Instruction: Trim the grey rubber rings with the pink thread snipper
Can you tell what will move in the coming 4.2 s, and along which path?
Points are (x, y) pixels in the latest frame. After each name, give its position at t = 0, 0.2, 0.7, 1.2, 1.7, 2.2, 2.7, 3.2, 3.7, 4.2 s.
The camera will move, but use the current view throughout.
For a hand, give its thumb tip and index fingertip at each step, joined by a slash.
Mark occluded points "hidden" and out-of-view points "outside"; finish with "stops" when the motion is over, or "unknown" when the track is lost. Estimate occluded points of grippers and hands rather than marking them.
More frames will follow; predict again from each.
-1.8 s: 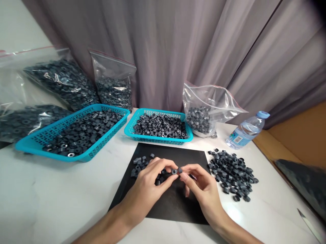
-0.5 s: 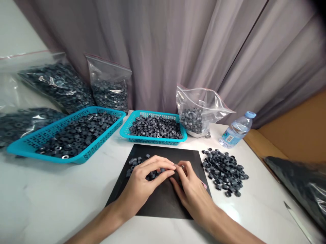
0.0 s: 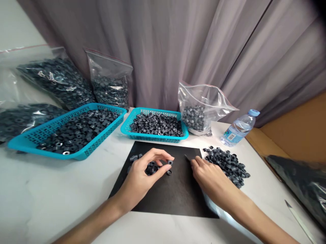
pink thread snipper: (189, 160) (187, 155) (181, 162) (181, 165) (181, 165) (182, 165) (183, 165) (180, 157) (177, 162) (177, 163)
grey rubber ring: (170, 163) (171, 162) (171, 161) (172, 163) (173, 163) (174, 164) (173, 164) (172, 162) (168, 156) (167, 156)
left hand: (170, 165)/(170, 159) (170, 164)/(171, 158) (171, 163)/(170, 155) (172, 166)/(169, 157) (171, 165)/(170, 158) (171, 163)/(171, 159) (171, 162)/(171, 159) (171, 163)/(169, 158) (168, 157)/(169, 152) (165, 153)/(166, 154)
right hand: (197, 168)/(193, 170) (195, 159)/(191, 161) (193, 172)/(180, 157) (191, 171)/(179, 158) (191, 170)/(179, 157) (192, 170)/(180, 158) (193, 169)/(184, 158) (185, 161)/(181, 154) (180, 167)/(179, 157) (180, 166)/(177, 157)

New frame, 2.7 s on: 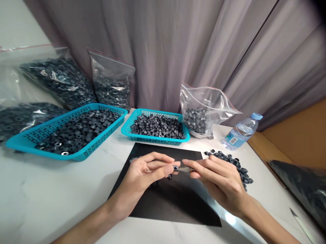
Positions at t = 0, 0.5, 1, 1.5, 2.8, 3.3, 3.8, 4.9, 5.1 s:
pink thread snipper: (185, 169) (182, 160) (178, 165) (179, 166) (190, 174) stops
grey rubber ring: (175, 168) (174, 165) (169, 159) (168, 159) (172, 165) (176, 167) hidden (177, 175) (177, 175)
grey rubber ring: (170, 177) (170, 177) (170, 177) (170, 177) (182, 170) (185, 172) (182, 172) (180, 175) (180, 175)
left hand: (173, 166)/(173, 162) (173, 167)/(171, 161) (169, 160)/(171, 155) (166, 156)/(168, 157) (170, 161)/(172, 161) (177, 168)/(179, 163) (180, 175)/(180, 172) stops
right hand: (196, 173)/(187, 162) (186, 165)/(183, 157) (181, 170)/(180, 160) (182, 170)/(179, 160) (188, 175)/(185, 174) (191, 176)/(186, 171) (186, 176)/(184, 173) (184, 181)/(183, 176) (184, 181)/(181, 179)

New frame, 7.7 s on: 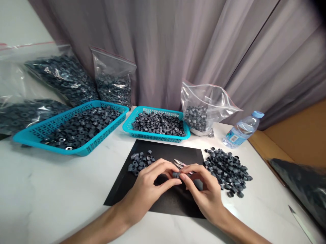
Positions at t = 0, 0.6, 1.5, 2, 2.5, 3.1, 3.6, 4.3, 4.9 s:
grey rubber ring: (175, 175) (176, 166) (174, 164) (170, 168) (173, 169) (173, 175) (176, 173) (173, 168) (175, 173)
left hand: (178, 180)/(180, 176) (177, 164)/(180, 169) (175, 165)/(178, 163) (176, 171)/(172, 167) (175, 172)/(174, 168) (174, 177)/(177, 175) (176, 176)/(181, 171) (175, 172)/(177, 167) (175, 177)/(182, 173)
right hand: (184, 178)/(183, 173) (193, 164)/(189, 164) (189, 165)/(185, 169) (187, 166)/(183, 170) (184, 172)/(180, 172) (178, 175)/(177, 178) (181, 171)/(179, 176) (186, 168)/(184, 174) (182, 171)/(181, 175)

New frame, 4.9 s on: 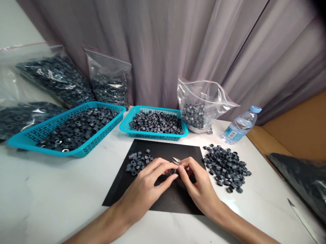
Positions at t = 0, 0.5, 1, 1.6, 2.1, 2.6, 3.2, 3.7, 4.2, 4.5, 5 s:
grey rubber ring: (173, 171) (173, 172) (175, 171) (174, 166) (176, 173) (174, 168) (173, 162) (178, 171) (179, 165) (181, 160) hidden
left hand: (173, 175)/(180, 171) (171, 175)/(179, 172) (172, 179)/(181, 173) (176, 166)/(176, 163) (178, 170)/(175, 168) (178, 172)/(176, 167) (173, 160)/(177, 159) (173, 162)/(179, 164) (149, 151)/(147, 154) (148, 143)/(146, 147) (159, 148)/(164, 153)
right hand: (180, 169)/(179, 173) (180, 172)/(182, 179) (185, 170)/(179, 175) (187, 170)/(183, 173) (181, 178)/(181, 178) (182, 173)/(178, 172) (187, 166)/(184, 161) (182, 175)/(178, 169) (181, 170)/(179, 167) (183, 163)/(182, 161) (203, 89)/(203, 93)

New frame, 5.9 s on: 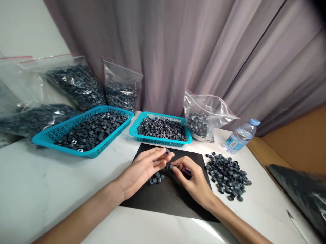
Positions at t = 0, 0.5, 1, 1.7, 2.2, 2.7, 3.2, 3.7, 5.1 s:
grey rubber ring: (167, 152) (171, 158) (175, 163) (175, 162) (172, 160) (163, 172) (162, 169) (165, 172) (167, 172)
grey rubber ring: (171, 167) (180, 161) (179, 163) (191, 157) (182, 162) (168, 165) (167, 171) (170, 173) (172, 171)
left hand: (166, 150)/(168, 152) (170, 155)/(173, 155) (177, 163)/(176, 159) (174, 159)/(175, 157) (170, 158)/(175, 158) (169, 163)/(171, 166) (168, 158)/(179, 165) (167, 154)/(184, 163) (169, 163)/(178, 168)
right hand: (175, 168)/(172, 167) (184, 162)/(182, 162) (183, 163)/(180, 162) (193, 155)/(192, 160) (185, 162)/(182, 163) (180, 171)/(177, 165) (182, 168)/(180, 167) (176, 177)/(169, 167) (183, 165)/(176, 164)

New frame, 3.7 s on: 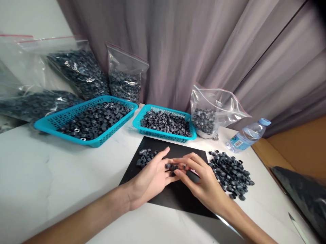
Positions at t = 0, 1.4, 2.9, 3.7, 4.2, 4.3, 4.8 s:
grey rubber ring: hidden hidden hidden hidden hidden (169, 161) (174, 166)
grey rubber ring: hidden hidden hidden hidden (176, 169) (181, 166) (183, 165)
left hand: (171, 148)/(187, 158) (172, 157)/(181, 162) (221, 97)/(223, 95) (160, 154)/(160, 150) (166, 152)/(170, 154) (171, 157)/(175, 158) (174, 161)/(177, 161)
right hand: (179, 172)/(172, 161) (187, 160)/(179, 159) (172, 168)/(168, 167) (169, 176)/(165, 171) (179, 173)/(179, 175) (183, 170)/(182, 173) (186, 170)/(183, 170)

